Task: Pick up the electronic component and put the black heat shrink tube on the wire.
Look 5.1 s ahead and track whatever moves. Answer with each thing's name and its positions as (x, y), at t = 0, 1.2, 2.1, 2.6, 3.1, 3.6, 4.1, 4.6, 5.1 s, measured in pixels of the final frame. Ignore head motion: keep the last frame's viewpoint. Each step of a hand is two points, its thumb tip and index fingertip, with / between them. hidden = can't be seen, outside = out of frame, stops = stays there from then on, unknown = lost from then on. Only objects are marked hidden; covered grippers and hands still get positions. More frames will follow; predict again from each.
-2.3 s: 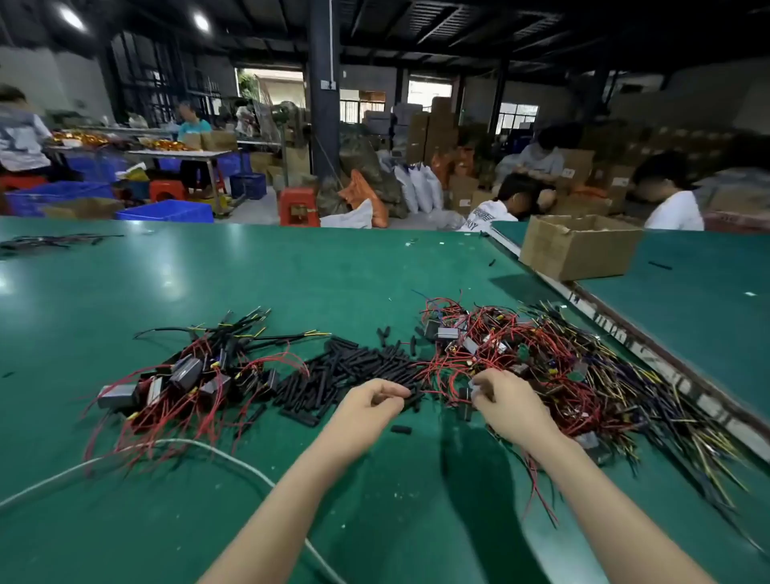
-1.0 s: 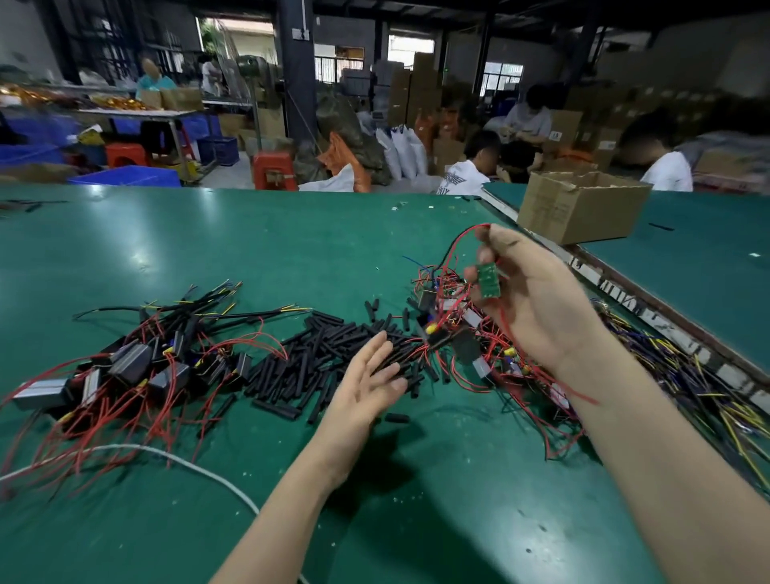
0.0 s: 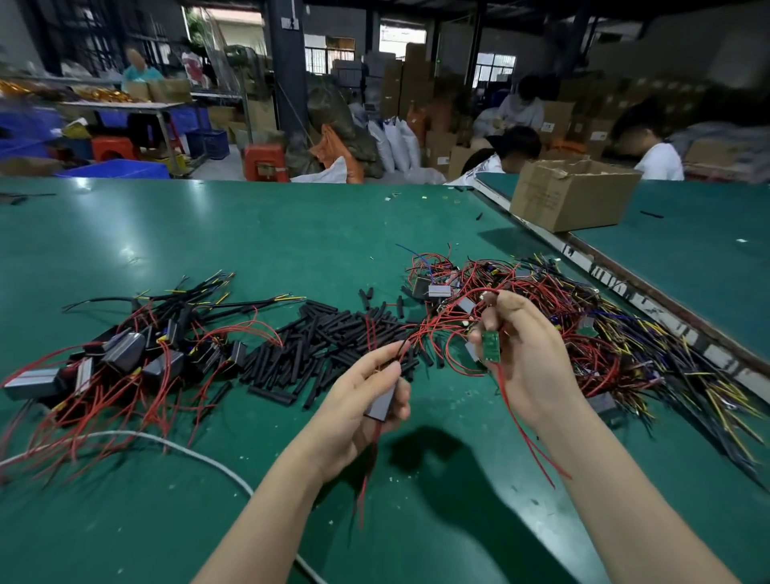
grey module with green circuit board and red wires: (383, 401) (393, 467) (388, 472) (381, 467) (383, 461) (385, 476) (376, 482) (375, 478) (358, 478)
left hand: (411, 372)/(412, 348) (410, 387)/(421, 375) (396, 379)/(401, 390) (392, 375)/(397, 384) (390, 370)/(395, 376) (402, 385)/(405, 394) (405, 400)/(400, 410) (405, 392)/(404, 400) (397, 393)/(388, 401)
right hand: (497, 297)/(484, 298) (421, 369)/(417, 366) (407, 367)/(403, 368) (406, 366)/(399, 363) (462, 336)/(415, 347) (413, 378)/(405, 370) (408, 376)/(417, 408) (412, 383)/(403, 373) (399, 384)/(402, 414)

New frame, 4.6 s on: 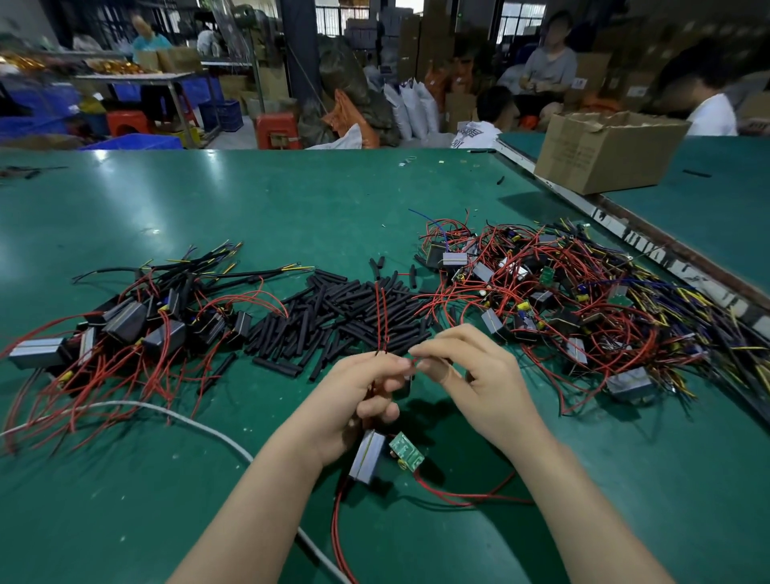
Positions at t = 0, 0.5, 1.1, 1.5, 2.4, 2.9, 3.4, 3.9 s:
grey module with green circuit board and red wires: (380, 455) (363, 455) (367, 451) (371, 453) (376, 460) (386, 457) (383, 454) (368, 464)
left hand: (414, 366)/(413, 374) (406, 366)/(395, 375) (404, 353)/(395, 369) (413, 368)/(405, 380) (417, 361)/(402, 375) (420, 364)/(412, 377) (413, 353)/(404, 364) (416, 368)/(412, 375)
right hand: (421, 356)/(412, 345) (407, 357)/(410, 389) (432, 339)/(418, 346) (426, 362)/(431, 379) (424, 352)/(419, 358) (434, 341)/(417, 354) (438, 341)/(428, 328) (424, 354)/(427, 354)

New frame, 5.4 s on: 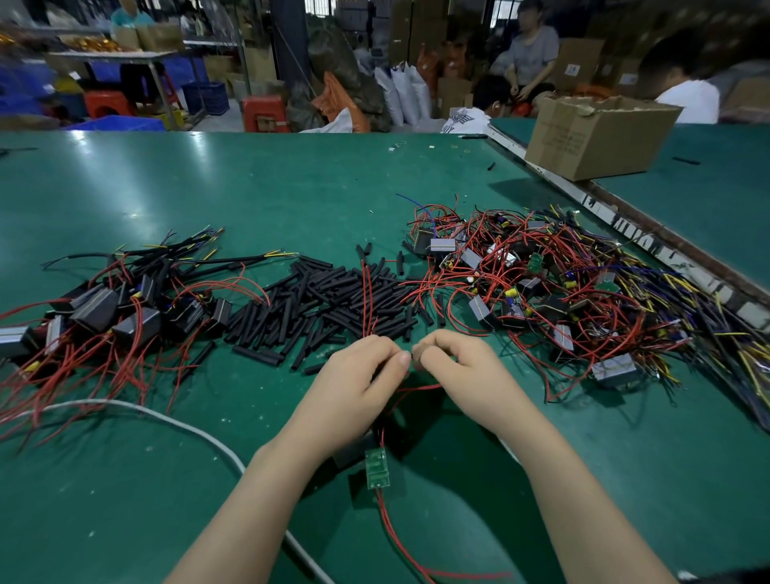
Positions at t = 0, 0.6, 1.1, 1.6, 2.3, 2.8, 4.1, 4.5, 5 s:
grey module with green circuit board and red wires: (368, 458) (367, 455) (358, 453) (347, 458) (298, 405) (311, 407) (337, 406) (347, 417) (353, 420)
grey module with red wires: hidden hidden hidden hidden (376, 355) (380, 339) (488, 340) hidden hidden
black heat shrink tube: hidden hidden hidden hidden hidden hidden (395, 316) (425, 300) (413, 311)
left hand: (405, 353)/(401, 375) (411, 349)/(411, 375) (391, 338)/(396, 368) (399, 345)/(391, 367) (311, 294)/(307, 308) (318, 306)/(310, 317) (332, 303)/(350, 301) (375, 328)/(389, 328) (365, 312)/(380, 317)
right hand: (413, 351)/(409, 366) (412, 335)/(414, 363) (420, 324)/(413, 321) (409, 335)/(408, 339) (385, 364)/(388, 338) (385, 348)/(377, 324) (403, 320)/(400, 315) (436, 281)/(438, 268) (431, 289)/(435, 285)

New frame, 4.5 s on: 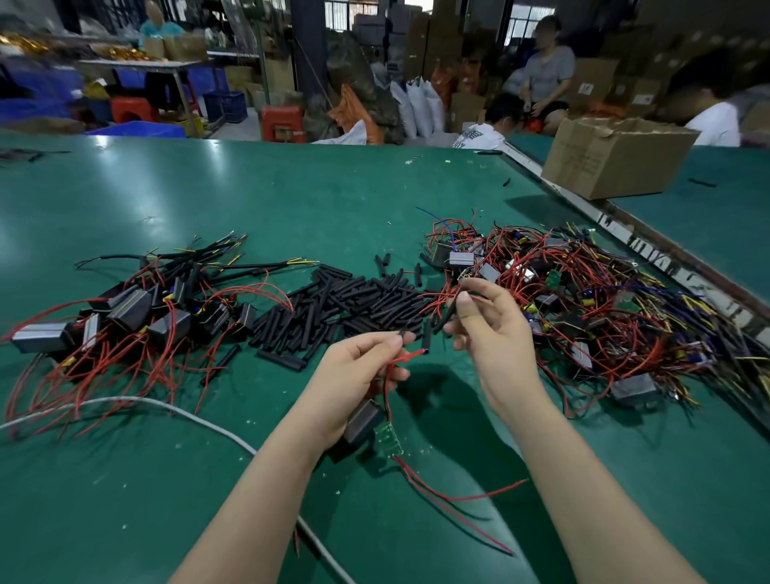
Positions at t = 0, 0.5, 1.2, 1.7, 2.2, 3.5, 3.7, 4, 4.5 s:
grey module with green circuit board and red wires: (369, 425) (375, 428) (379, 422) (381, 423) (384, 426) (391, 421) (392, 421) (396, 417) (400, 410)
black heat shrink tube: (448, 313) (435, 323) (444, 307) (430, 319) (433, 327) (415, 351) (412, 353) (413, 354) (415, 346)
left hand: (399, 339)/(413, 340) (390, 322)/(404, 328) (401, 345)/(409, 341) (402, 349)/(408, 344) (408, 355)/(407, 347) (397, 358)/(403, 347) (396, 381)/(402, 366) (399, 386)/(400, 361) (413, 360)/(416, 364)
right hand: (460, 296)/(462, 283) (454, 303)/(458, 299) (462, 293)/(465, 283) (451, 299)/(451, 289) (448, 303)/(452, 294) (428, 327)/(437, 316) (427, 326)/(436, 313) (427, 325)/(435, 310) (421, 330)/(420, 326)

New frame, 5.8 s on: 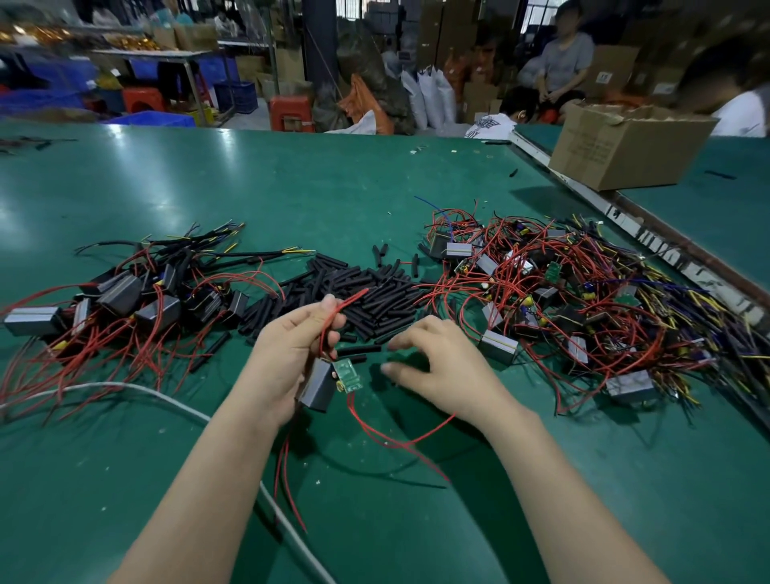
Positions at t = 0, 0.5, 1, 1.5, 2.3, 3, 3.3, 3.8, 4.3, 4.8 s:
grey module with green circuit board and red wires: (326, 383) (331, 386) (339, 387) (341, 392) (352, 398) (358, 399) (366, 400) (377, 397) (382, 406) (381, 408)
black heat shrink tube: hidden (354, 361) (396, 294) (406, 296) (421, 304) (413, 308) (396, 322) (385, 331) (406, 330) (397, 339)
left hand: (335, 297)/(343, 308) (336, 299)/(335, 319) (346, 307)/(349, 317) (348, 310)/(355, 318) (363, 317)/(367, 324) (367, 323)/(369, 331) (366, 324)/(372, 335) (370, 327)/(378, 326) (398, 359)/(394, 369) (412, 373)/(402, 369)
right hand: (382, 364)/(386, 348) (357, 370)/(351, 348) (433, 317)/(395, 290) (422, 300)/(420, 284) (445, 288)/(464, 277) (420, 298)/(442, 289) (396, 311)/(419, 299) (383, 327)/(397, 308) (405, 321)/(425, 280) (392, 333)/(419, 278)

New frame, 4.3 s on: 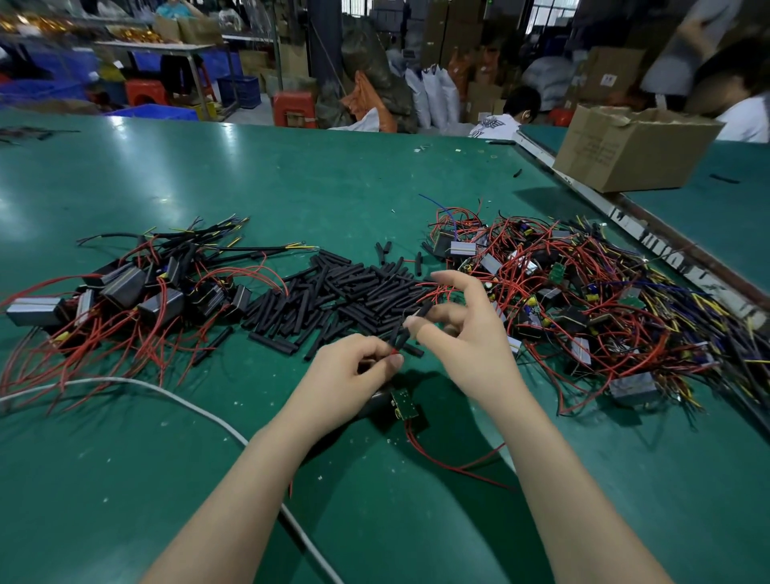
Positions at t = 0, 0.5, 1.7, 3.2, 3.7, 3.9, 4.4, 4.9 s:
grey module with green circuit board and red wires: (384, 402) (382, 404) (407, 390) (400, 396) (399, 417) (402, 410) (392, 406) (394, 404)
black heat shrink tube: hidden hidden (403, 330) (402, 327) (390, 374) (395, 369) stops
black heat shrink tube: (409, 328) (400, 336) (411, 327) (410, 324) (395, 372) (400, 366) stops
left hand: (401, 357)/(396, 366) (415, 370)/(404, 366) (406, 353)/(401, 361) (411, 346)/(417, 353) (403, 329)/(416, 341) (408, 330)/(422, 338) (404, 332)/(419, 332) (401, 331)/(415, 330)
right hand: (408, 318)/(429, 278) (395, 330)/(423, 276) (426, 293)/(411, 303) (425, 295)/(405, 298) (400, 311)/(384, 317) (409, 305)/(396, 314) (664, 220)/(645, 212) (622, 315)/(663, 317)

